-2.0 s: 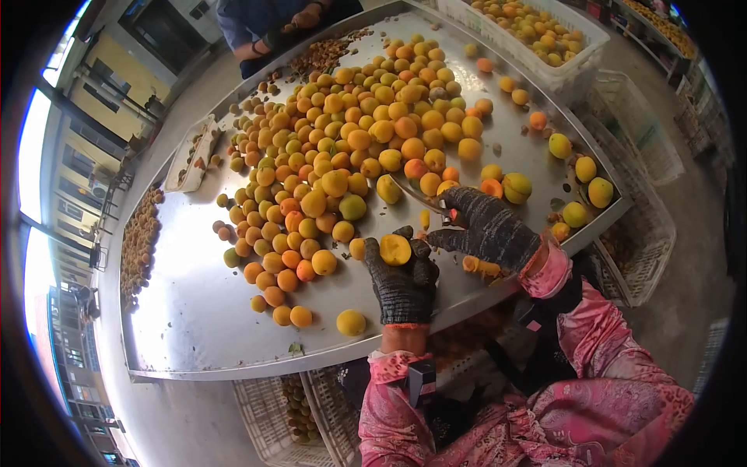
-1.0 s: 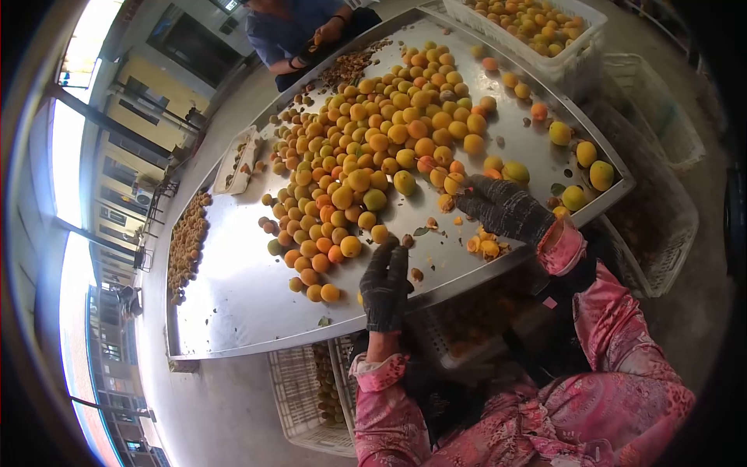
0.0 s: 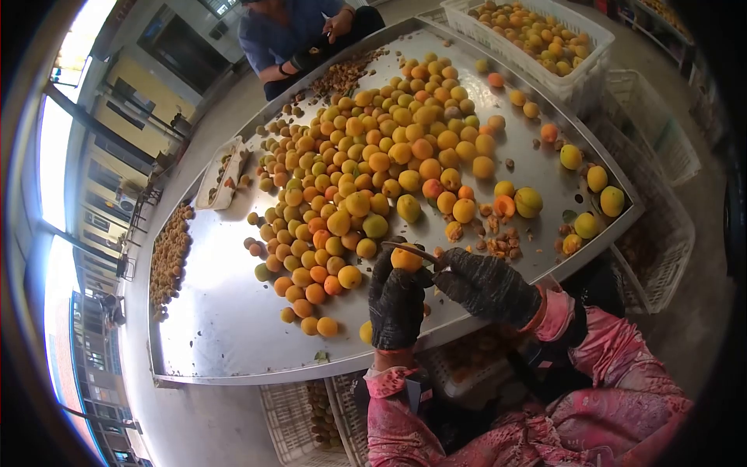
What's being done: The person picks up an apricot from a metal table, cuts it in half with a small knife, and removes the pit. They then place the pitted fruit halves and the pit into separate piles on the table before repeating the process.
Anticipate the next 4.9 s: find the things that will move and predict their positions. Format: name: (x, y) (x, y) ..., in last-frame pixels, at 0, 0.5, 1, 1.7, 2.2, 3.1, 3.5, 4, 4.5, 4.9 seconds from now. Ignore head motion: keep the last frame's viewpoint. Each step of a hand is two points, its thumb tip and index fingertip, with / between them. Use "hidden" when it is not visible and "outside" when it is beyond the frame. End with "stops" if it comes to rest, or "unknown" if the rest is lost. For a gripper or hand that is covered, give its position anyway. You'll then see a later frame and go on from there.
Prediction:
small curved knife: (425, 255) (421, 258) (420, 252) (420, 259) (418, 255) (411, 257) (405, 257) (441, 229) (420, 246) (451, 231)
small orange apricot: (406, 259) (420, 269) (418, 258) (411, 261) (414, 264) (413, 264) (418, 262) (415, 275) (435, 276) (428, 271)
left hand: (405, 270)/(402, 247) (419, 276)/(414, 255) (413, 264)/(413, 246) (408, 263)/(413, 256) (417, 263)/(417, 257) (417, 264)/(421, 260) (413, 264)/(422, 264) (415, 280)/(420, 274) (452, 293)/(435, 269) (403, 268)/(422, 261)
right hand: (457, 290)/(436, 276) (461, 292)/(437, 278) (452, 291)/(436, 272) (452, 290)/(434, 273) (448, 295)/(430, 272) (446, 299)/(424, 285) (443, 296)/(427, 280) (439, 283)/(435, 253) (432, 298)/(428, 256) (429, 277)/(435, 250)

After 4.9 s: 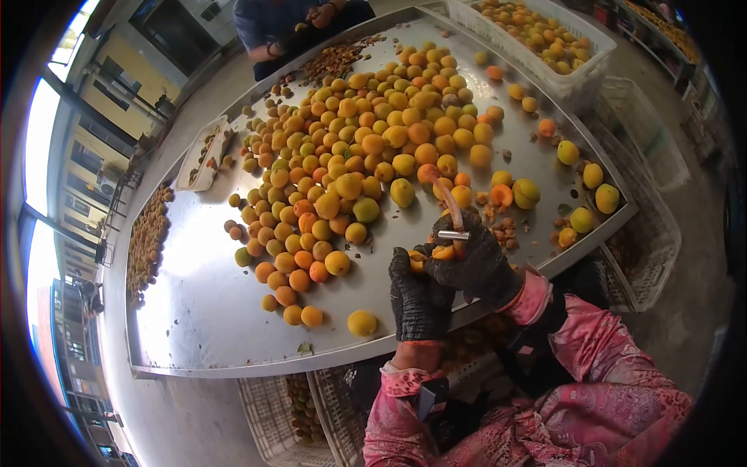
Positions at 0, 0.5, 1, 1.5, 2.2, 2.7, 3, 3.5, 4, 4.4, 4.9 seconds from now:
small curved knife: (454, 215) (447, 264) (537, 163) (542, 159) (518, 157) (497, 178) (530, 164) (416, 258) (419, 242) (448, 220) (453, 240)
small orange apricot: (427, 257) (395, 257) (439, 257) (449, 258) (452, 260) (445, 257) (440, 256) (428, 256) (416, 256) (418, 261) (483, 320)
left hand: (400, 253)/(419, 247) (378, 257)/(398, 237) (414, 245)/(446, 241) (425, 244)/(439, 241) (455, 253)/(447, 247) (466, 263)/(460, 250) (431, 248)/(440, 247) (416, 248)/(430, 248) (403, 246)/(416, 245) (399, 252)/(427, 249) (480, 324)/(472, 301)
right hand: (430, 263)/(437, 235) (465, 312)/(445, 294) (501, 196)/(491, 170) (497, 181)/(485, 165) (477, 187)/(469, 175) (449, 223)/(448, 203) (477, 195)/(466, 180) (435, 278)/(422, 247) (435, 262)/(431, 250) (443, 251)/(442, 247) (468, 257)/(462, 231)

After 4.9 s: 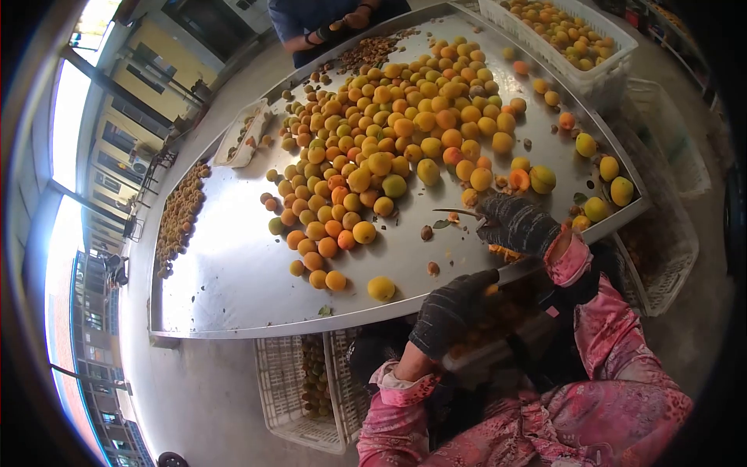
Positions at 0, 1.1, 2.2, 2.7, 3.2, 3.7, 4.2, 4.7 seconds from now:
small curved knife: (469, 214) (433, 213) (435, 210) (432, 212) (431, 217) (435, 214) (432, 215) (462, 181)
yellow-orange apricot: (364, 232) (411, 221) (429, 215) (427, 214) (429, 217) (431, 215) (425, 220) (414, 229)
left hand: (488, 291)/(483, 270) (422, 223)/(416, 205) (412, 216)/(434, 212) (414, 216)/(430, 217) (423, 214)/(432, 216) (421, 212)/(439, 220) (429, 215)/(430, 217) (395, 219)/(418, 226)
right hand: (482, 230)/(479, 207) (460, 244)/(450, 228) (461, 251)/(451, 226) (458, 256)/(446, 232) (455, 255)/(446, 235) (465, 252)/(449, 232) (453, 260)/(438, 244) (463, 248)/(451, 227)

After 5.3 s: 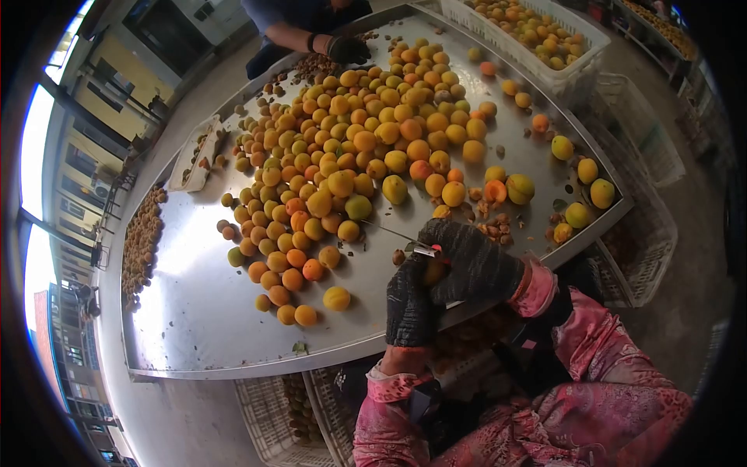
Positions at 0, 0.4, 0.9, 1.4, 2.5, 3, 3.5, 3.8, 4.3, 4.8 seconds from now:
small curved knife: (406, 239) (438, 214) (425, 265) (459, 200) (487, 160) (541, 150) (516, 152) (494, 201) (488, 167) (499, 162)
yellow-orange apricot: (430, 270) (417, 260) (418, 252) (447, 288) (425, 252) (448, 252) (447, 255) (452, 257) (459, 262) (457, 262)
left hand: (445, 286)/(422, 254) (399, 254)/(420, 251) (411, 251)/(431, 259) (453, 295)/(457, 279) (407, 248)/(430, 238) (442, 245)/(449, 237) (426, 241)/(444, 241) (424, 241)/(441, 236) (469, 257)/(457, 241) (468, 262)/(456, 242)
right hand: (431, 293)/(421, 243) (429, 275)/(428, 238) (439, 278)/(431, 250) (453, 242)/(446, 228) (467, 201)/(456, 196) (494, 167)/(483, 151) (471, 181)/(465, 173) (461, 195)/(456, 187) (443, 205)/(440, 187) (454, 199)/(452, 194)

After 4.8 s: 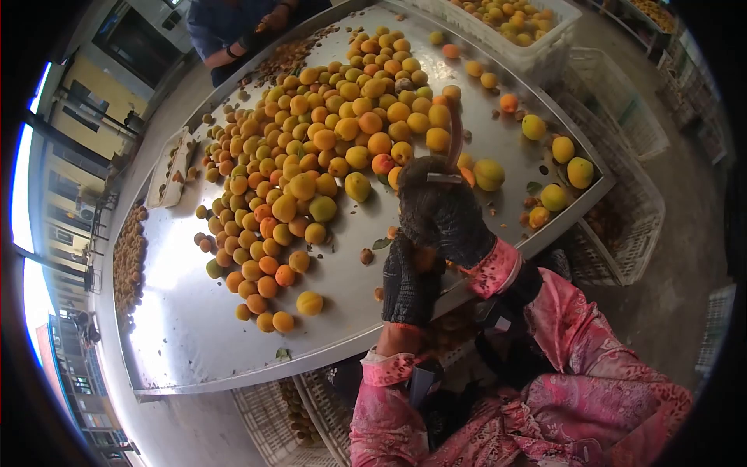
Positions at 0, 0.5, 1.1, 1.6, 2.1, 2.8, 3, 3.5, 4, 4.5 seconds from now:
small curved knife: (454, 152) (461, 167) (380, 256) (399, 217) (393, 218) (380, 219) (369, 239) (377, 249) (374, 241) (370, 240)
yellow-orange apricot: (425, 258) (402, 251) (392, 249) hidden hidden hidden hidden hidden hidden hidden
large yellow apricot: (309, 302) (309, 302) (309, 302) (309, 302) (308, 302) (349, 245) (354, 244) (370, 257) (368, 249) (362, 250)
left hand: (436, 257)/(422, 237) (391, 241)/(396, 233) (378, 243)/(396, 235) (404, 281)/(414, 264) (326, 301)/(295, 289) (384, 262)/(354, 236) (380, 266)/(355, 240) (359, 265)/(359, 240) (358, 254)/(361, 234) (341, 257)/(364, 241)
right hand: (407, 197)/(405, 191) (385, 233)/(377, 205) (402, 269)/(388, 244) (420, 240)/(416, 213) (418, 242)/(413, 220) (416, 263)/(394, 244) (406, 278)/(386, 261) (419, 286)/(395, 270) (412, 285)/(392, 263) (400, 288)/(378, 264)

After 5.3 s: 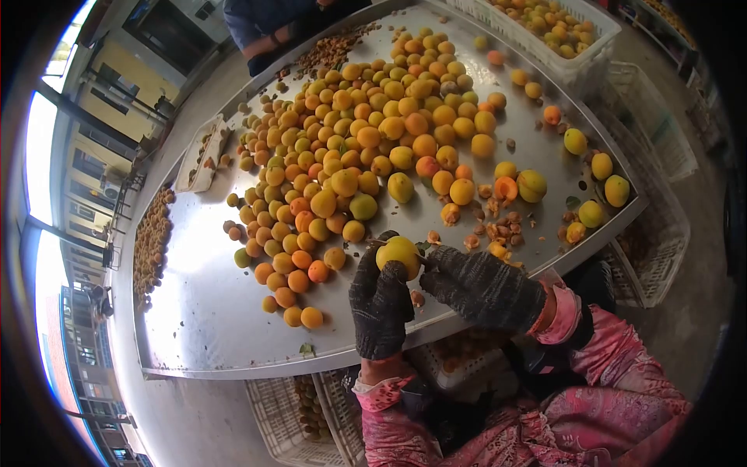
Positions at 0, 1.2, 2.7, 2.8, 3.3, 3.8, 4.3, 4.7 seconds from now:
left hand: (393, 261)/(396, 244) (378, 256)/(392, 250) (408, 255)/(412, 250) (406, 254)/(410, 249) (382, 251)/(407, 255) (388, 252)/(409, 254) (402, 259)/(406, 249) (402, 258)/(409, 249)

